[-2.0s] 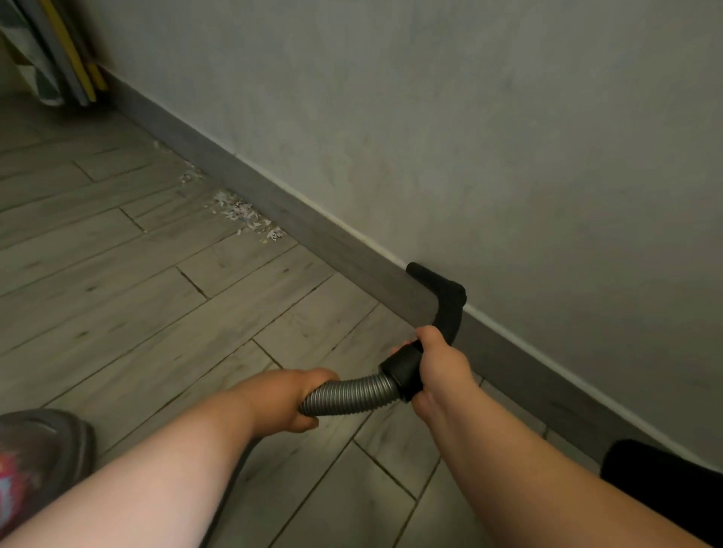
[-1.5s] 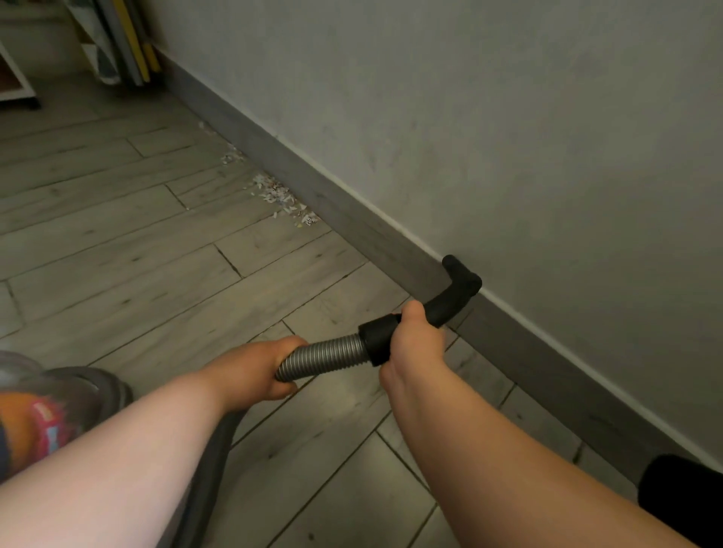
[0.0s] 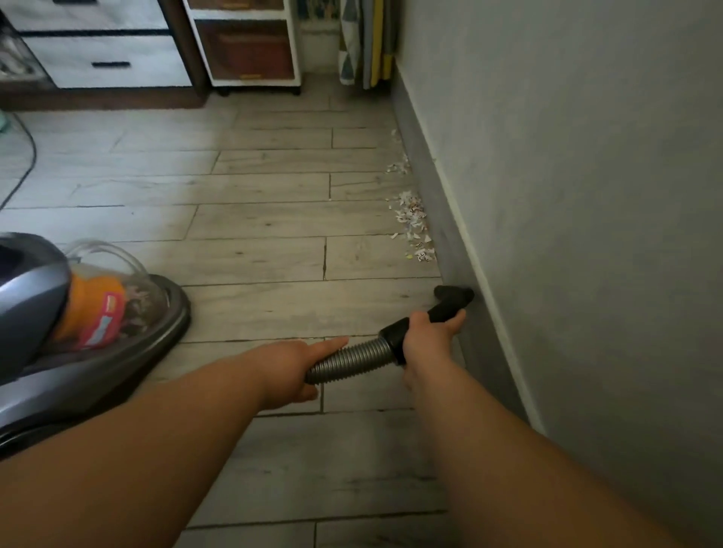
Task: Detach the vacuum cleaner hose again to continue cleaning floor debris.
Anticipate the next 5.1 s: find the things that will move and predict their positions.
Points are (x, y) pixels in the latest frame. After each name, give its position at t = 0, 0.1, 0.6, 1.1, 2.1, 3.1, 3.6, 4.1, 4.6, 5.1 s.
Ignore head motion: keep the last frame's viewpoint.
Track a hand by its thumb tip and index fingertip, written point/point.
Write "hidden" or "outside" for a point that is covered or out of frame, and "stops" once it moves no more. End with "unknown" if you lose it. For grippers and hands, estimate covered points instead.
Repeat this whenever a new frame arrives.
ribbed gray vacuum hose with black nozzle: (376, 351) (372, 345) (388, 309) (355, 310) (394, 303) (384, 303) (394, 310) (393, 301) (391, 294) (395, 288)
left hand: (320, 384)/(351, 328) (316, 377)/(341, 321) (328, 337)/(362, 305) (291, 333)/(318, 323) (355, 331)/(384, 281) (348, 338)/(377, 284) (360, 342)/(389, 291) (363, 337)/(387, 285) (362, 329)/(384, 277) (370, 323)/(387, 271)
right hand: (416, 317)/(464, 314) (411, 312)/(460, 310) (427, 279)/(463, 278) (397, 281)/(438, 276) (426, 268)/(460, 259) (405, 265)/(436, 251) (421, 272)/(453, 256) (416, 265)/(450, 246) (412, 258)/(444, 240) (413, 251)/(445, 233)

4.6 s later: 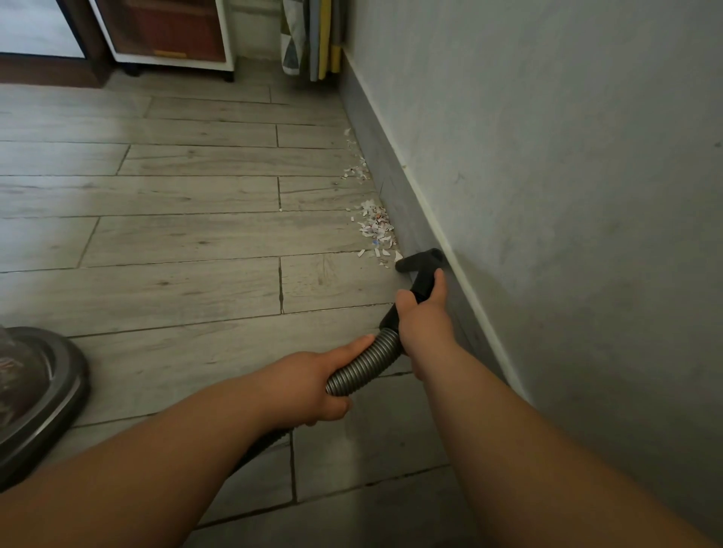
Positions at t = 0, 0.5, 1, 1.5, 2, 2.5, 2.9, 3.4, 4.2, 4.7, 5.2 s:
ribbed gray vacuum hose with black nozzle: (384, 346) (388, 335) (384, 323) (358, 317) (384, 322) (401, 327) (372, 324) (372, 331) (389, 313) (390, 306) (331, 309)
left hand: (354, 401)/(377, 327) (362, 389)/(379, 317) (361, 379)/(372, 306) (329, 377)/(346, 300) (360, 378)/(370, 307) (367, 385)/(387, 310) (335, 385)/(359, 306) (335, 392)/(360, 312) (363, 364)/(379, 295) (365, 360)/(380, 289) (301, 371)/(318, 291)
right hand: (405, 296)/(439, 270) (405, 285)/(438, 260) (393, 273)/(421, 249) (367, 269)/(392, 247) (397, 270)/(427, 244) (409, 277)/(441, 256) (385, 275)/(416, 253) (386, 280)/(411, 256) (406, 268)/(436, 243) (399, 260)/(427, 238) (340, 260)/(364, 236)

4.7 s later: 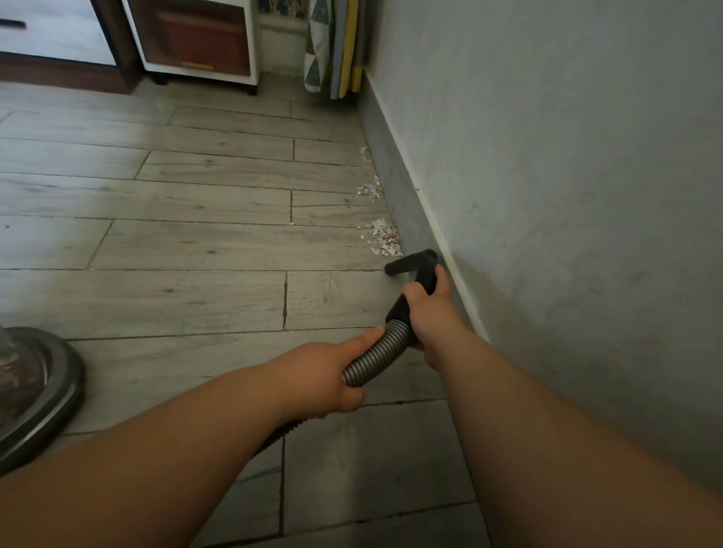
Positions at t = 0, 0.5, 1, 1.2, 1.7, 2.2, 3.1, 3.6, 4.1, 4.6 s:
ribbed gray vacuum hose with black nozzle: (395, 336) (335, 335) (392, 352) (384, 346) (381, 336) (416, 360) (396, 326) (393, 315) (357, 317) (297, 340)
left hand: (366, 392)/(386, 318) (299, 401)/(322, 318) (360, 407)/(381, 334) (352, 400)/(373, 328) (345, 394)/(369, 318) (380, 416)/(408, 341) (370, 374)/(385, 310) (370, 362)/(383, 299) (328, 370)/(346, 300) (263, 420)/(275, 323)
right hand: (407, 288)/(437, 267) (347, 284)/(374, 261) (411, 301)/(441, 276) (403, 296)/(434, 273) (396, 287)/(420, 266) (433, 310)/(462, 283) (409, 277)/(438, 253) (404, 269)/(434, 246) (366, 271)/(391, 247) (302, 283)/(325, 252)

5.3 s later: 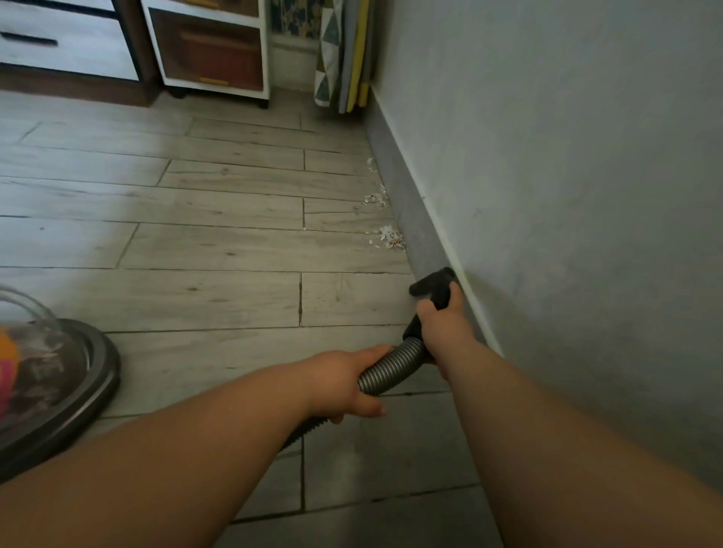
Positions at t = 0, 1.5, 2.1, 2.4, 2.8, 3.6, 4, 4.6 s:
ribbed gray vacuum hose with black nozzle: (408, 353) (357, 297) (368, 251) (386, 239) (382, 257) (384, 297) (389, 331) (387, 327)
left hand: (387, 406)/(394, 338) (328, 330)/(337, 285) (345, 282)/(345, 257) (365, 270)/(361, 250) (355, 287)/(360, 260) (352, 333)/(361, 299) (357, 370)/(365, 335) (359, 365)/(364, 335)
right hand: (425, 304)/(456, 282) (390, 256)/(406, 265) (386, 211)/(401, 222) (402, 201)/(414, 212) (401, 216)/(416, 227) (409, 249)/(422, 261) (411, 286)/(422, 302) (405, 292)/(442, 275)

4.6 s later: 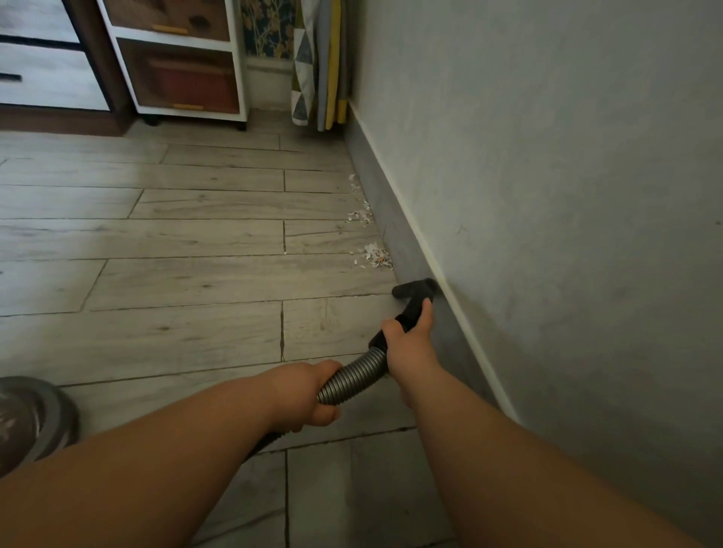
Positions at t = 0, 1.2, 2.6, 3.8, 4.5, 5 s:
ribbed gray vacuum hose with black nozzle: (371, 363) (386, 341) (401, 339) (294, 309) (402, 334) (392, 318)
left hand: (340, 411)/(346, 374) (369, 391)/(360, 361) (385, 388)/(382, 326) (280, 354)/(274, 297) (387, 377)/(390, 324) (377, 359)/(377, 309)
right hand: (389, 323)/(428, 300) (398, 301)/(424, 276) (410, 295)/(436, 269) (297, 271)/(320, 244) (409, 291)/(435, 264) (397, 282)/(424, 254)

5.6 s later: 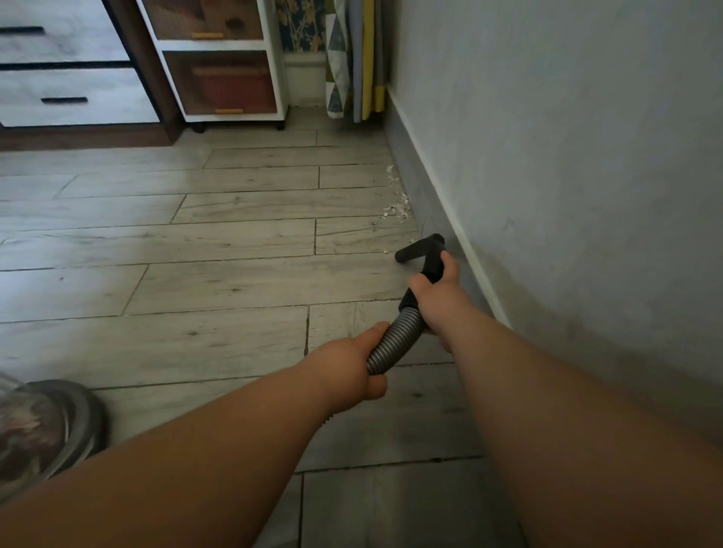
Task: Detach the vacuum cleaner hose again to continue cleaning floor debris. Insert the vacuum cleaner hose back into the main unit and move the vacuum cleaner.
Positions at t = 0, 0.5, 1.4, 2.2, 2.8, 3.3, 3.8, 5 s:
ribbed gray vacuum hose with black nozzle: (408, 323) (399, 340) (427, 404) (263, 424) (211, 411) (27, 530) outside outside
gray and orange canister vacuum cleaner: (40, 429) (40, 429) (40, 429) (40, 429) (40, 429) (40, 429) outside outside
left hand: (384, 377)/(389, 313) (369, 393)/(380, 326) (384, 475)/(409, 384) (202, 528)/(237, 412) (186, 515)/(193, 416) outside/(24, 491) outside outside
right hand: (413, 280)/(443, 251) (413, 293)/(446, 264) (443, 346)/(487, 312) (272, 360)/(316, 316) (214, 343)/(264, 295) (36, 397)/(134, 302) outside outside

